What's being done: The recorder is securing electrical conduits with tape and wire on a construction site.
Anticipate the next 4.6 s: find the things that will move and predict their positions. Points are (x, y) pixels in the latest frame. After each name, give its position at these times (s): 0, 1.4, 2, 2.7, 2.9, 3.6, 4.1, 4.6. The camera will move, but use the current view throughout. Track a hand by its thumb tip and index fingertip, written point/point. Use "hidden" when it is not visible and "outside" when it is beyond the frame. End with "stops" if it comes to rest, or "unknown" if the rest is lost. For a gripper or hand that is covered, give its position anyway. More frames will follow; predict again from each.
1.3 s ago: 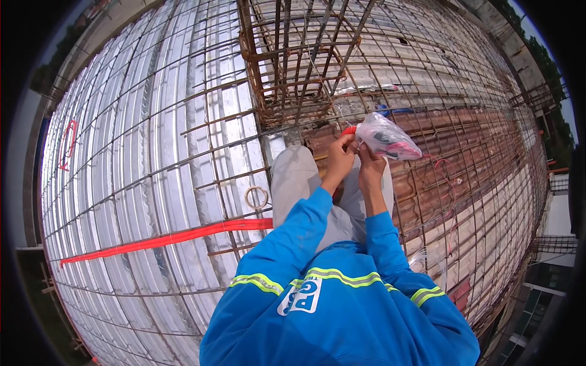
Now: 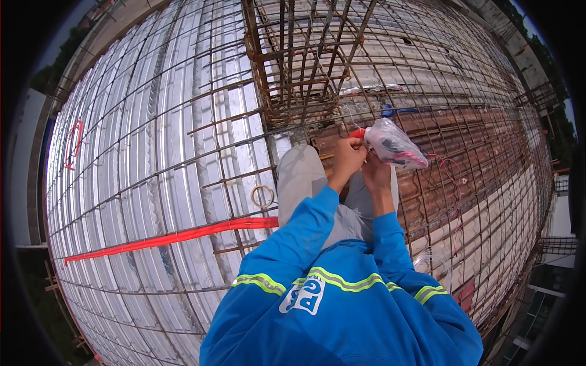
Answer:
left hand: (364, 144)/(365, 142) (366, 145)/(364, 147) (359, 140)/(360, 143) (363, 143)/(363, 145) (363, 145)/(362, 146) (351, 144)/(351, 142) (355, 148)/(356, 142) (360, 147)/(357, 143)

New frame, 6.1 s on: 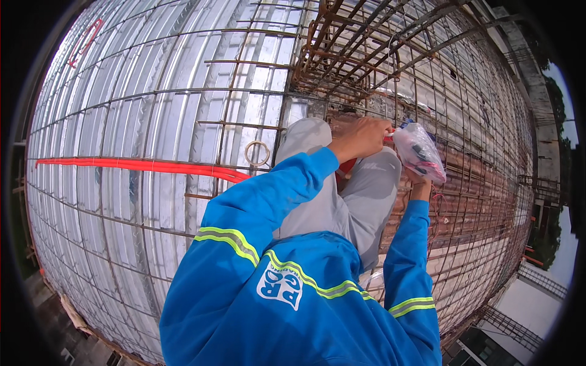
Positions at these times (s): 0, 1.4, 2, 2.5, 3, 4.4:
clear plastic bag of coiled wires: (418, 152) (418, 155) (406, 154) (404, 156) (408, 156) (420, 157)
left hand: (388, 134)/(388, 130) (387, 125)/(389, 139) (386, 119)/(390, 128) (391, 123)/(391, 130) (386, 126)/(388, 125) (384, 151)/(385, 123)
right hand: (424, 149)/(416, 135) (420, 131)/(422, 132) (397, 127)/(393, 125) (394, 128)/(391, 123) (396, 130)/(393, 125) (443, 149)/(419, 129)

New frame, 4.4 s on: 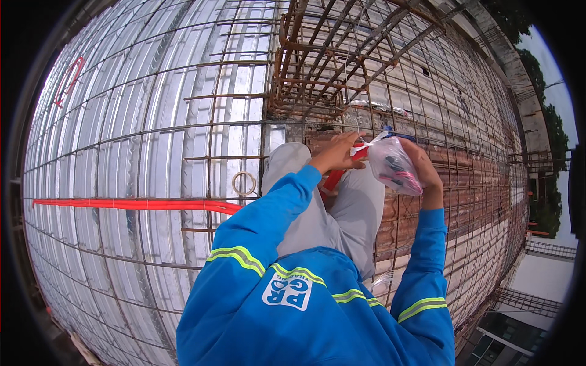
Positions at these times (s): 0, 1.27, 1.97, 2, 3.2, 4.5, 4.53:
clear plastic bag of coiled wires: (395, 165) (406, 172) (404, 153) stops
thin roll of tape: (244, 183) (244, 183) (245, 184) (242, 184) (231, 157) (104, 315) (104, 315)
left hand: (363, 164)/(362, 137) (313, 174)/(313, 151) (234, 181)/(235, 172) (233, 183)/(234, 174) (231, 149)/(226, 137) (124, 338)/(133, 312) (108, 339)/(114, 314)
right hand: (417, 152)/(394, 137) (409, 177)/(410, 164) (379, 209)/(380, 207) (369, 214)/(370, 212) (355, 240)/(357, 237) outside outside

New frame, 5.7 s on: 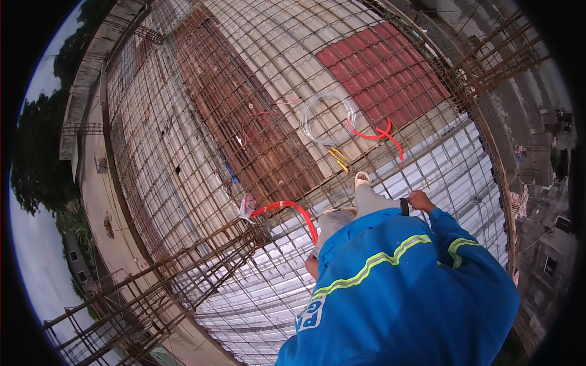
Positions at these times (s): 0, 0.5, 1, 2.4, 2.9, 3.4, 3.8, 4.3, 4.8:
short curved orange conduit offcuts: (379, 135) (379, 135) (385, 139) (369, 283) (335, 273) (317, 261) (352, 286) (333, 257) (324, 286)
left hand: (321, 251)/(315, 248) (316, 211)/(312, 207) (349, 215)/(348, 211) unknown
right hand: (406, 199)/(406, 202) (394, 172)/(395, 173) (394, 145)/(397, 139) (366, 280)/(366, 283) (337, 272)/(335, 271) (331, 259)/(329, 258) (360, 293)/(358, 291) (344, 266)/(342, 263) (333, 292)/(335, 291)

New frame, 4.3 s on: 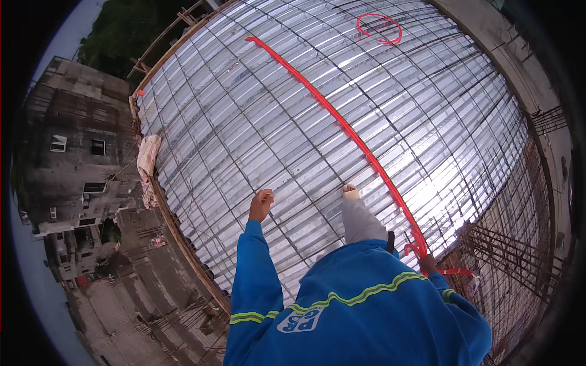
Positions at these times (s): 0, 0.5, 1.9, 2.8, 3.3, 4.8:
short curved orange conduit offcuts: (419, 249) (429, 211) (377, 17) hidden hidden hidden
crumpled red and white plastic wrapper: hidden hidden hidden (220, 46) (220, 46) (227, 82)
left hand: (268, 198)/(266, 193) (285, 183)/(285, 182) (298, 72)/(299, 75) (299, 5)/(297, 15) (295, 6)/(294, 16) (228, 87)/(225, 93)
right hand: (416, 255)/(417, 257) (428, 228)/(427, 231) (378, 29)/(379, 29) outside outside (247, 34)/(247, 35)

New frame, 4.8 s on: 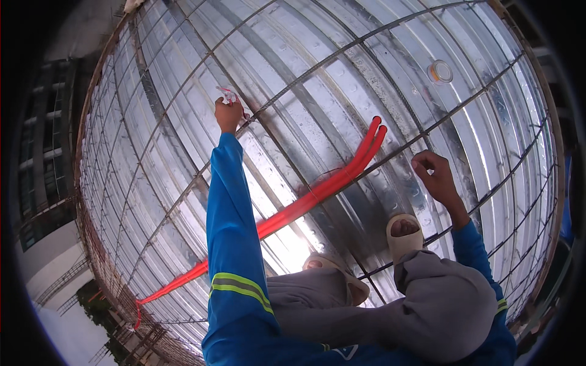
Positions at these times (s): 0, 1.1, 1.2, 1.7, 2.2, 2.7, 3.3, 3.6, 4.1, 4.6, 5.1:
crumpled red and white plastic wrapper: (232, 101) (423, 179) (424, 175) (420, 192) (418, 205) (404, 171) (385, 156) (374, 148) (383, 144) (371, 145) (410, 172)
left hand: (236, 98)/(220, 95) (403, 142)/(414, 150) (402, 141)/(414, 149) (399, 147)/(409, 163) (389, 143)/(400, 162) (414, 151)/(420, 161) (394, 128)/(406, 128) (386, 116)/(400, 114) (399, 116)/(415, 131) (377, 113)/(401, 115) (390, 125)/(401, 131)
right hand: (414, 162)/(414, 160) (417, 175)/(407, 171) (416, 174)/(411, 170) (422, 189)/(421, 167) (424, 186)/(423, 200) (417, 180)/(420, 173) (413, 164)/(411, 146) (405, 152)/(403, 133) (409, 155)/(403, 157) (397, 148)/(395, 131) (415, 164)/(419, 160)

